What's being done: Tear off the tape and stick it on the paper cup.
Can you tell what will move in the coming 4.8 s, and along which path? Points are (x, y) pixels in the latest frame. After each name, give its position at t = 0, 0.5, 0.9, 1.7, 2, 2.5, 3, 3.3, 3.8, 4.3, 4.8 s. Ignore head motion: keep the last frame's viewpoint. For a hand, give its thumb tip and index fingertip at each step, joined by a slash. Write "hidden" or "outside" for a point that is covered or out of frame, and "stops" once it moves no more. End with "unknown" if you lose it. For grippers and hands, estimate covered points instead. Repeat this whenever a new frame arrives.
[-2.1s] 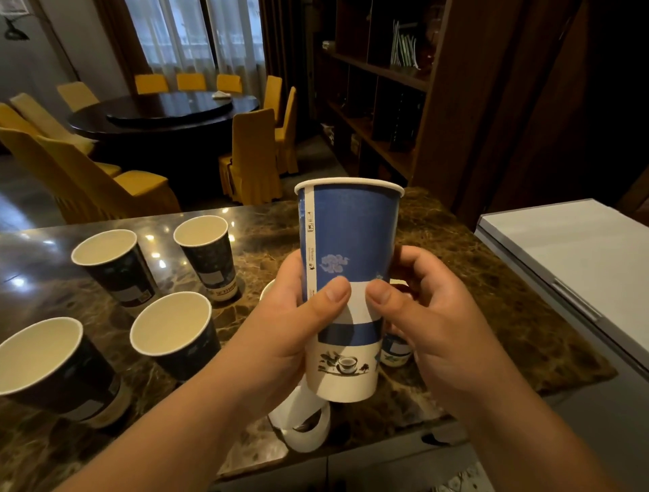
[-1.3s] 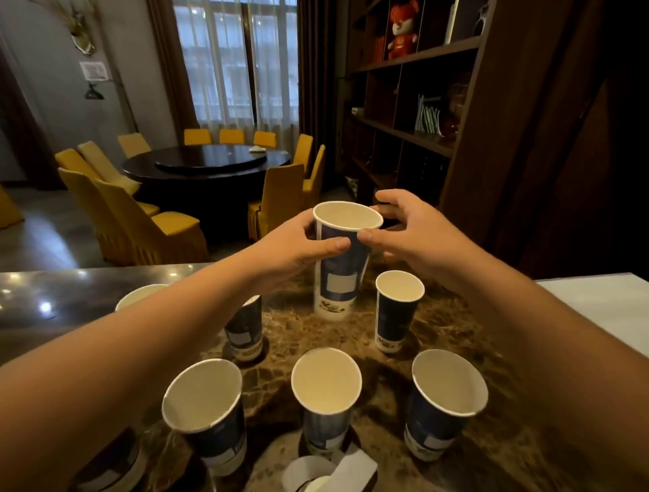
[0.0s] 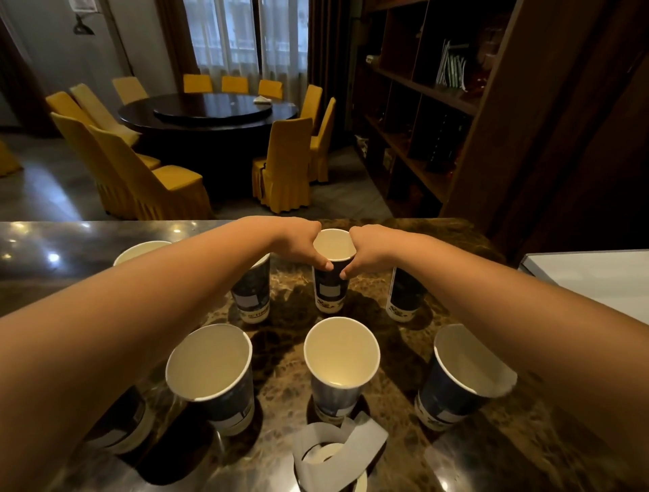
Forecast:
blue paper cup: (332, 270) (336, 286) stops
white tape roll: (333, 462) (333, 462) (337, 483) (339, 471) (349, 465) (347, 466) (344, 462) (346, 462) (345, 476) (345, 469) (345, 469)
small white piece of tape: hidden hidden hidden hidden hidden hidden hidden hidden (395, 451) outside outside
left hand: (335, 265)/(321, 232) (350, 266)/(351, 199) (325, 489)/(329, 420) outside/(346, 481) outside/(357, 466) outside/(363, 490) outside outside (320, 469)/(328, 448) (349, 483)/outside outside
right hand: (339, 272)/(348, 245) (340, 278)/(341, 219) (362, 485)/(351, 433) outside/(384, 484) (384, 469)/(389, 426) outside/(351, 482) outside outside (411, 458)/(406, 465) outside outside

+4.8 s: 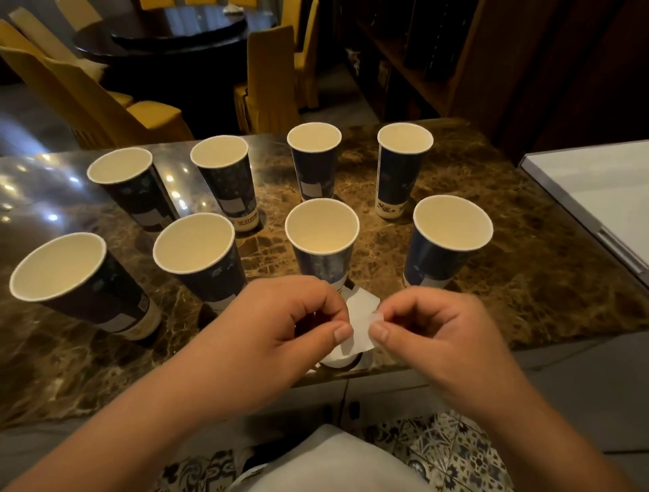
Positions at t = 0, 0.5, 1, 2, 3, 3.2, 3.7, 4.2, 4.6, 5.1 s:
blue paper cup: (400, 168) (400, 168) (402, 172) (394, 78) (369, 169) (366, 171) (399, 177) (446, 44) (421, 159) (412, 176)
small white piece of tape: (363, 327) (419, 230) (466, 217) outside (403, 193) (394, 196) (408, 212) (435, 97) (413, 185) (404, 201)
left hand: (354, 331)/(354, 339) (401, 111)/(398, 87) (410, 163)/(418, 124) (381, 73)/(399, 84) (399, 210)/(354, 115) (386, 221)/(356, 128) (393, 203)/(380, 136) (394, 118)/(343, 37) (318, 350)/(324, 311) (327, 359)/(329, 308)
right hand: (364, 328)/(366, 320) (431, 238)/(433, 241) (471, 222)/(481, 215) (392, 117)/(504, 6) (395, 196)/(409, 190) (406, 204)/(435, 143) (486, 171)/(448, 142) (440, 37)/outside (412, 154)/(450, 107) (409, 179)/(437, 132)

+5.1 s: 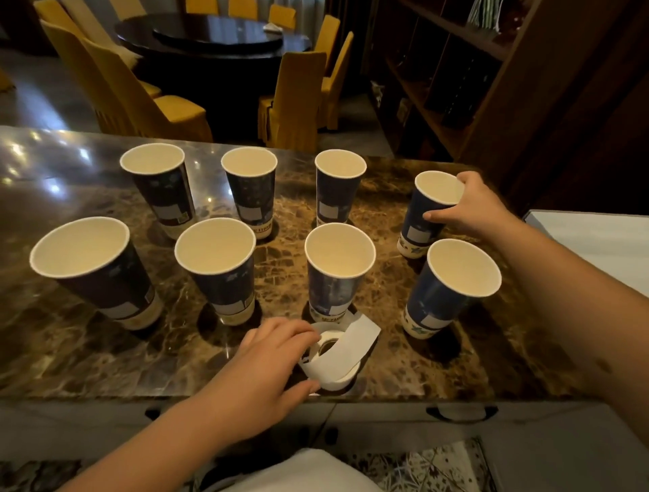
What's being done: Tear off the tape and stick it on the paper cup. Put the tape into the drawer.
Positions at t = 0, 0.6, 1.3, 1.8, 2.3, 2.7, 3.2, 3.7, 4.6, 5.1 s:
white tape roll: (334, 358) (340, 356) (341, 357) (337, 355) (372, 401) (449, 417) (599, 483) outside (542, 448) (477, 452)
white drawer with black handle: (461, 416) (461, 416) (461, 416) (461, 416) (461, 416) (461, 416) (461, 416) (516, 443) outside outside
left hand: (324, 379)/(333, 329) (329, 389)/(340, 380) (327, 404)/(338, 393) (328, 404)/(343, 379) (362, 429)/(365, 397) (443, 451)/(444, 421) (467, 483)/(479, 453) (474, 490)/(460, 460) (430, 480)/(444, 471) outside
right hand: (425, 215)/(456, 175) (379, 372)/(367, 322) (375, 398)/(383, 405) (379, 380)/(383, 373) (422, 388)/(394, 358) (439, 441)/(444, 378) (584, 490)/(599, 451) outside/(633, 480) (520, 447)/(557, 419) (465, 466)/(479, 411)

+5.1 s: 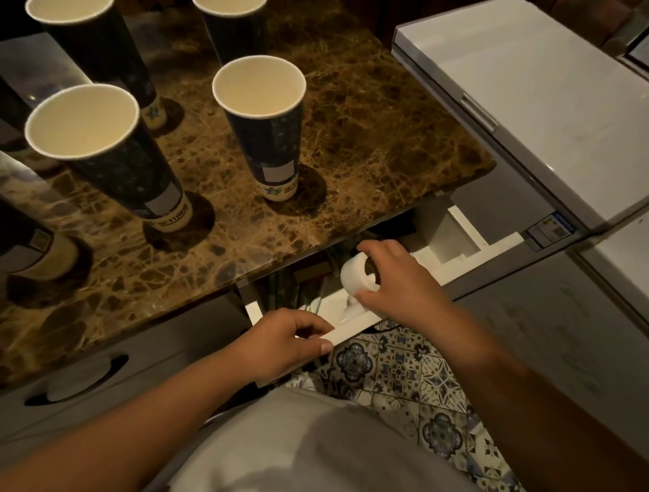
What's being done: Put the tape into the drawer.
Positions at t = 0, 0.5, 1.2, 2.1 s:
white tape roll: (361, 276) (339, 290) (335, 267) hidden
white drawer with black handle: (388, 306) (384, 309) (374, 291) (336, 259)
left hand: (329, 345)/(336, 331) (329, 341)/(337, 334) (303, 324)/(266, 253) (260, 288)/(265, 253)
right hand: (356, 291)/(358, 242) (341, 296)/(356, 245) (361, 290)/(363, 206) (341, 260)/(363, 212)

